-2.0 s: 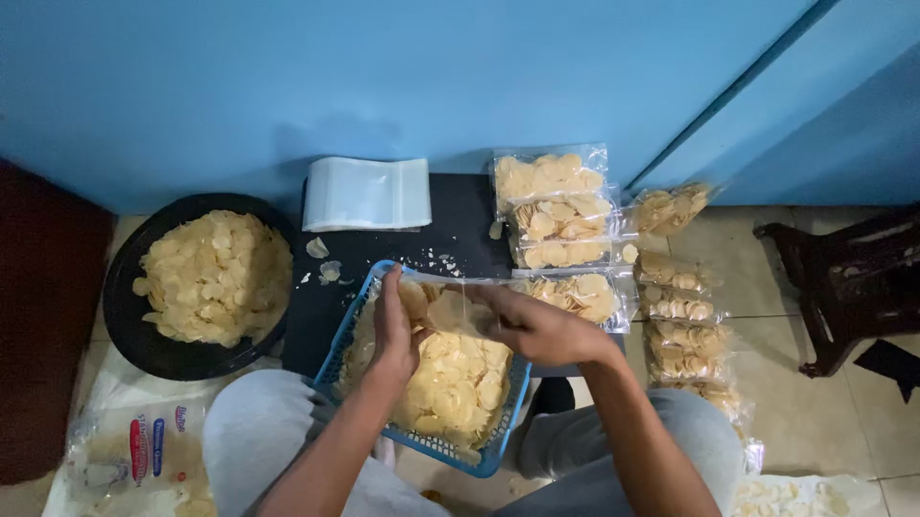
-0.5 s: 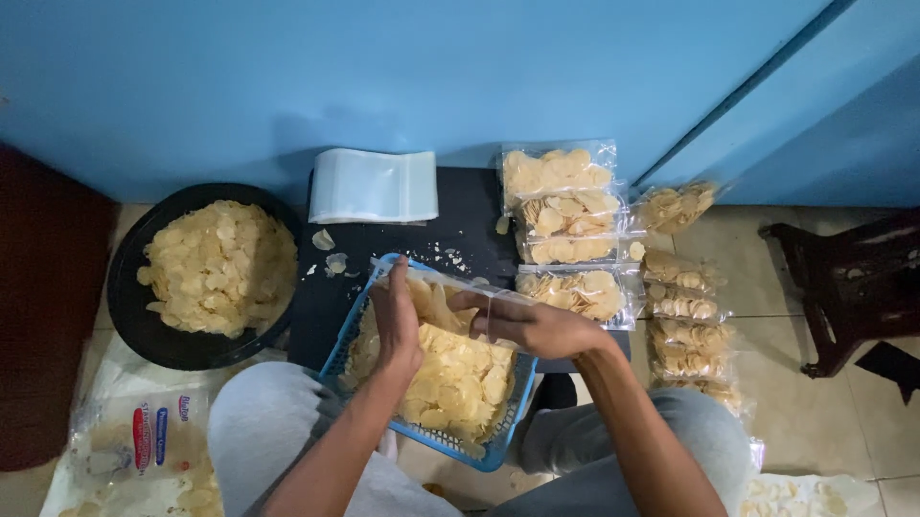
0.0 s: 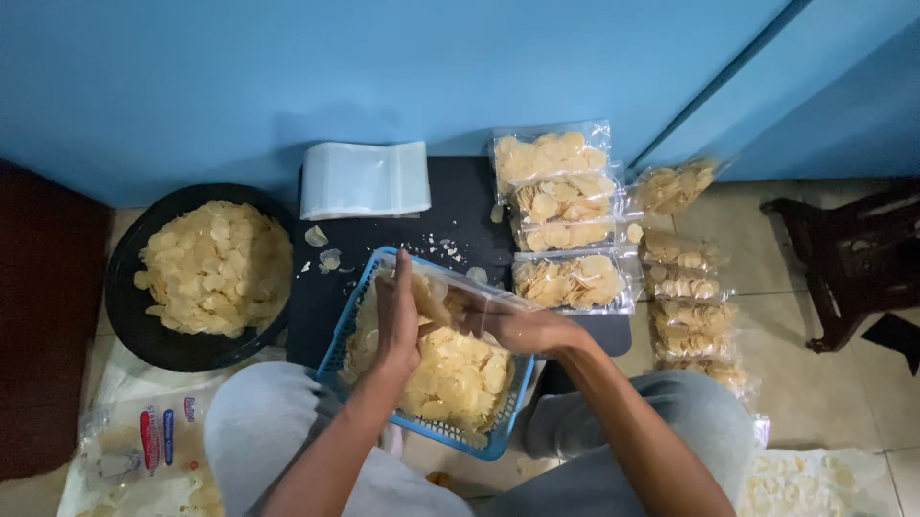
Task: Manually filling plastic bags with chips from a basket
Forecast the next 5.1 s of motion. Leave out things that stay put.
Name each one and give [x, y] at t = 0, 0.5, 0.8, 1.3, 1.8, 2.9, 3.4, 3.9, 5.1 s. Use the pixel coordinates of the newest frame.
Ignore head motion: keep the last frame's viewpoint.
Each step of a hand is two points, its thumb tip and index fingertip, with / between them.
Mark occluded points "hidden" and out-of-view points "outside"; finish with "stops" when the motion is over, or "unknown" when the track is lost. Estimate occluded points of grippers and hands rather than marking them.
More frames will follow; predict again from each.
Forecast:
clear plastic bag of chips: [443, 299] [420, 271] [418, 258] [385, 268] [370, 285] [362, 289] stops
left hand: [400, 252]/[403, 279] [366, 235]/[390, 258] [363, 222]/[411, 223] [338, 241]/[379, 234] [316, 261]/[360, 246] [298, 255]/[353, 245] [292, 258]/[345, 251] [294, 257]/[346, 253] [294, 261]/[346, 262]
right hand: [455, 323]/[443, 322] [478, 333]/[463, 282] [454, 310]/[442, 298] [525, 301]/[521, 299] [530, 352]/[558, 365] [420, 353]/[422, 313] [470, 327]/[459, 306] [487, 355]/[490, 353] [483, 348]/[475, 332]

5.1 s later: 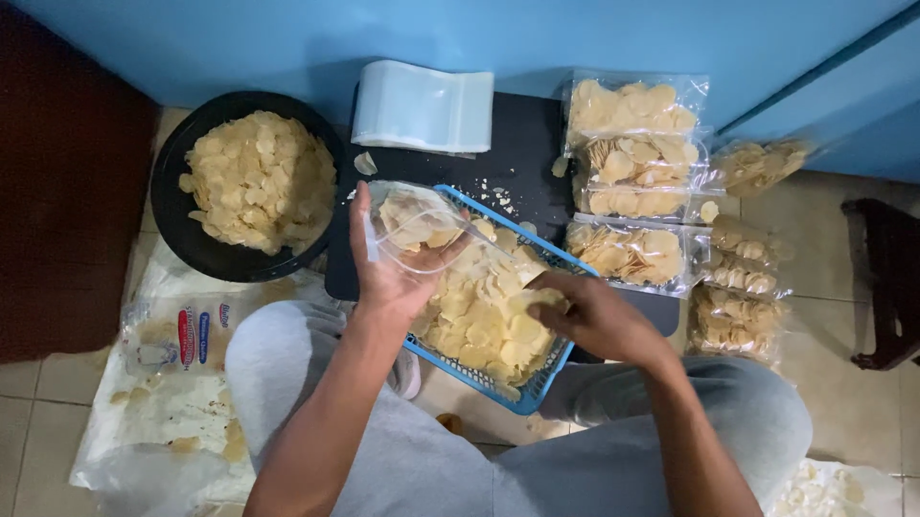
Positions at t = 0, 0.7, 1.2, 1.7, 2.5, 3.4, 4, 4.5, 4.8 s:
clear plastic bag of chips: [420, 224] [431, 227] [440, 224] [441, 216] [439, 215] [443, 218] [463, 226] [469, 220] [451, 221]
small handful of chips: hidden [452, 268] [467, 255] [483, 243] [464, 242] hidden hidden hidden hidden
left hand: [357, 184]/[410, 194] [452, 250]/[379, 192] [394, 188]/[430, 189] [396, 178]/[438, 176] [394, 175]/[431, 179] [403, 184]/[433, 182] [410, 185]/[447, 184] [416, 189]/[454, 186] [394, 179]/[436, 179]
right hand: [538, 308]/[530, 290] [479, 281]/[468, 264] [492, 275]/[480, 259] [498, 259]/[497, 242] [510, 268]/[481, 266] [516, 271]/[479, 251] [511, 292]/[498, 298] [510, 276]/[500, 289] [560, 288]/[509, 279]

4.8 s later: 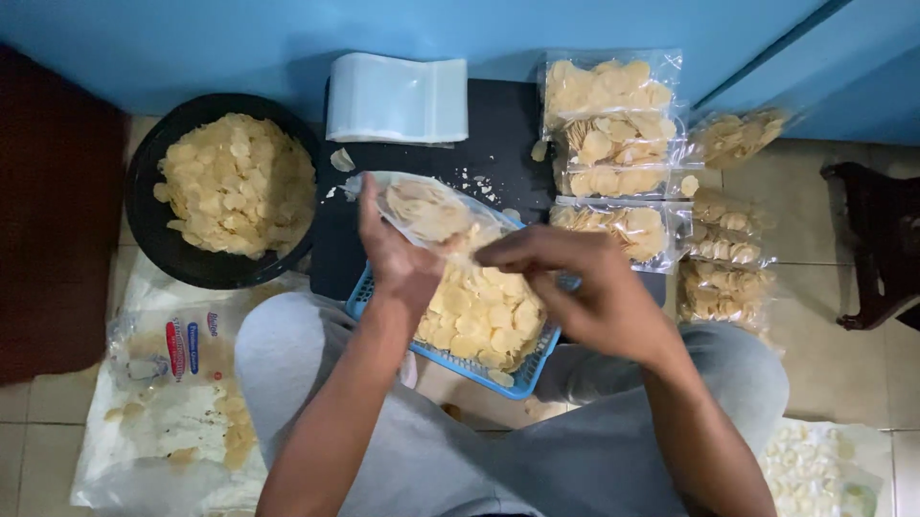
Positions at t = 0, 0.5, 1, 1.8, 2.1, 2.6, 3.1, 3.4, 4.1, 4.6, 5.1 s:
clear plastic bag of chips: [428, 213] [427, 209] [423, 214] [433, 211] [441, 211] [446, 212] [445, 208] [443, 212] [451, 219] [456, 218] [459, 222]
small handful of chips: hidden hidden hidden [522, 233] [485, 222] hidden hidden hidden hidden hidden hidden
left hand: [366, 174]/[411, 171] [359, 166]/[405, 166] [354, 175]/[403, 178] [366, 165]/[416, 171] [380, 166]/[417, 171] [399, 169]/[406, 185] [405, 167]/[403, 181] [405, 170]/[393, 192] [419, 177]/[403, 182] [427, 178]/[418, 185] [429, 176]/[438, 190]
right hand: [537, 272]/[485, 266] [473, 288]/[494, 266] [503, 267]/[509, 270] [544, 236]/[546, 229] [504, 235]/[496, 236] [512, 237]/[512, 251] [500, 254]/[504, 262] [497, 270]/[487, 254] [502, 291]/[463, 233] [513, 298]/[467, 225] [495, 274]/[464, 225]

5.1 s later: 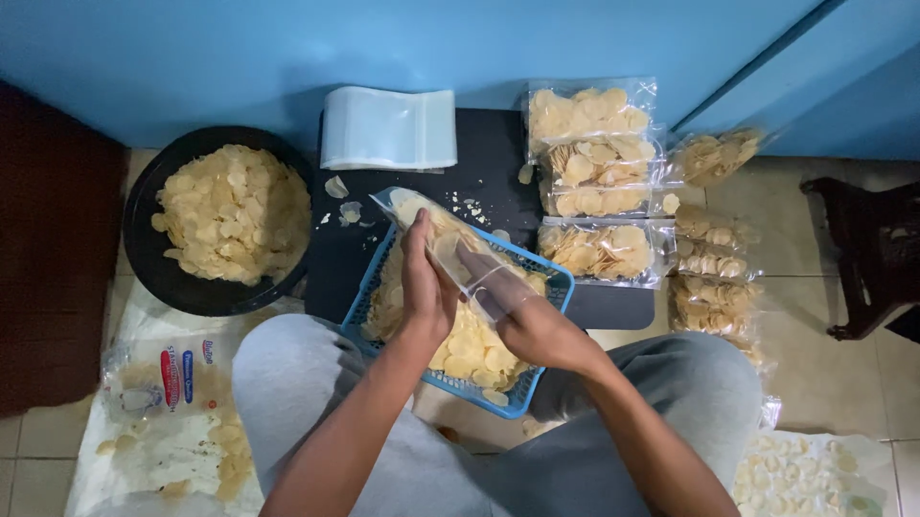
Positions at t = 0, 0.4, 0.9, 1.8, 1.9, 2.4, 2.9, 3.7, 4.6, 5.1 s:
clear plastic bag of chips: [450, 248] [450, 246] [451, 247] [457, 250] [459, 252] [459, 247] [412, 227] [419, 238] stops
left hand: [420, 205]/[430, 217] [407, 210]/[436, 209] [422, 210]/[447, 206] [431, 220]/[451, 220] [435, 222]/[450, 223] [425, 206]/[451, 211] [334, 190]/[386, 185] [351, 197]/[419, 197] stops
right hand: [485, 299]/[454, 252] [519, 295]/[486, 286] [504, 331]/[456, 292] [505, 333]/[461, 270] [489, 332]/[459, 249] [501, 304]/[456, 277] [487, 336]/[480, 296] [454, 339]/[469, 306] [493, 299]/[487, 293] [544, 250]/[543, 234]

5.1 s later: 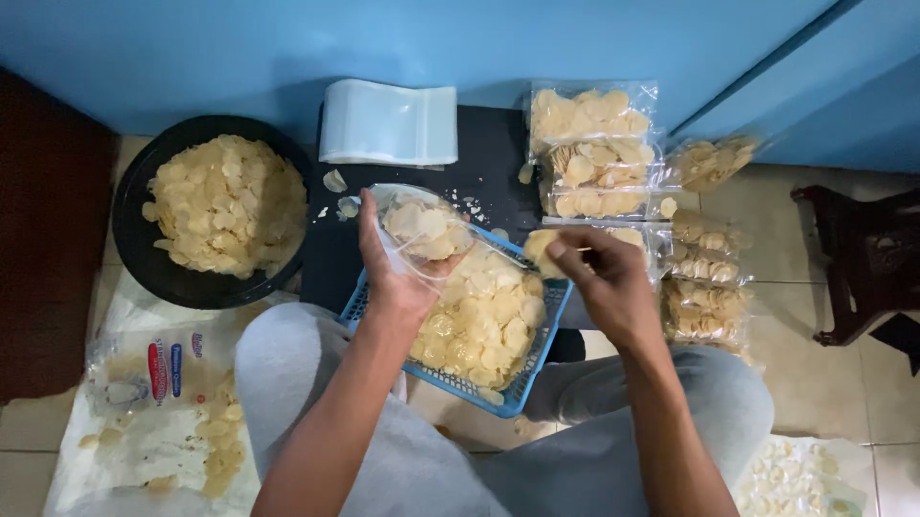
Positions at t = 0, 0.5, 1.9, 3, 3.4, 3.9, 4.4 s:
clear plastic bag of chips: [424, 230] [436, 234] [447, 239] [457, 243] [417, 233] [420, 235] [427, 237]
small handful of chips: [543, 251] [485, 266] hidden hidden hidden hidden hidden
left hand: [358, 188]/[418, 191] [376, 191]/[433, 196] [403, 200]/[435, 191] [416, 193]/[439, 205] [354, 193]/[398, 195] [355, 194]/[405, 194] [366, 191]/[412, 193]
right hand: [546, 249]/[546, 232] [502, 277]/[491, 272] [519, 333]/[459, 286] [522, 311]/[463, 280] [510, 335]/[513, 315] [485, 326]/[492, 325] [509, 325]/[504, 305]

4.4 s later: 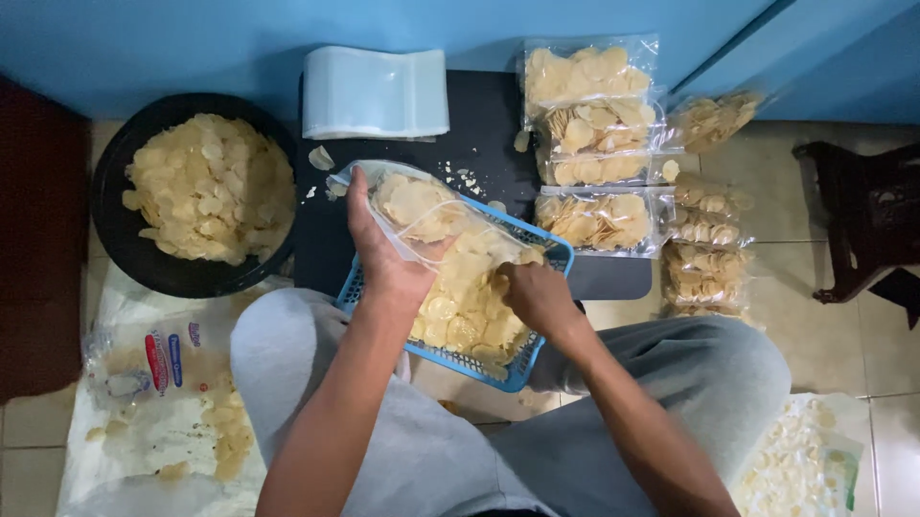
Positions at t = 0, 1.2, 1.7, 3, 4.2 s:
clear plastic bag of chips: [418, 210] [437, 218] [443, 219] [462, 220] [507, 196]
left hand: [350, 164]/[400, 164] [375, 177]/[428, 171] [395, 196]/[410, 195] [408, 172]/[452, 175] [496, 250]/[473, 136]
right hand: [507, 297]/[502, 277] [505, 250]/[496, 253] [485, 266]/[494, 273] [517, 265]/[481, 241] [518, 226]/[516, 207]

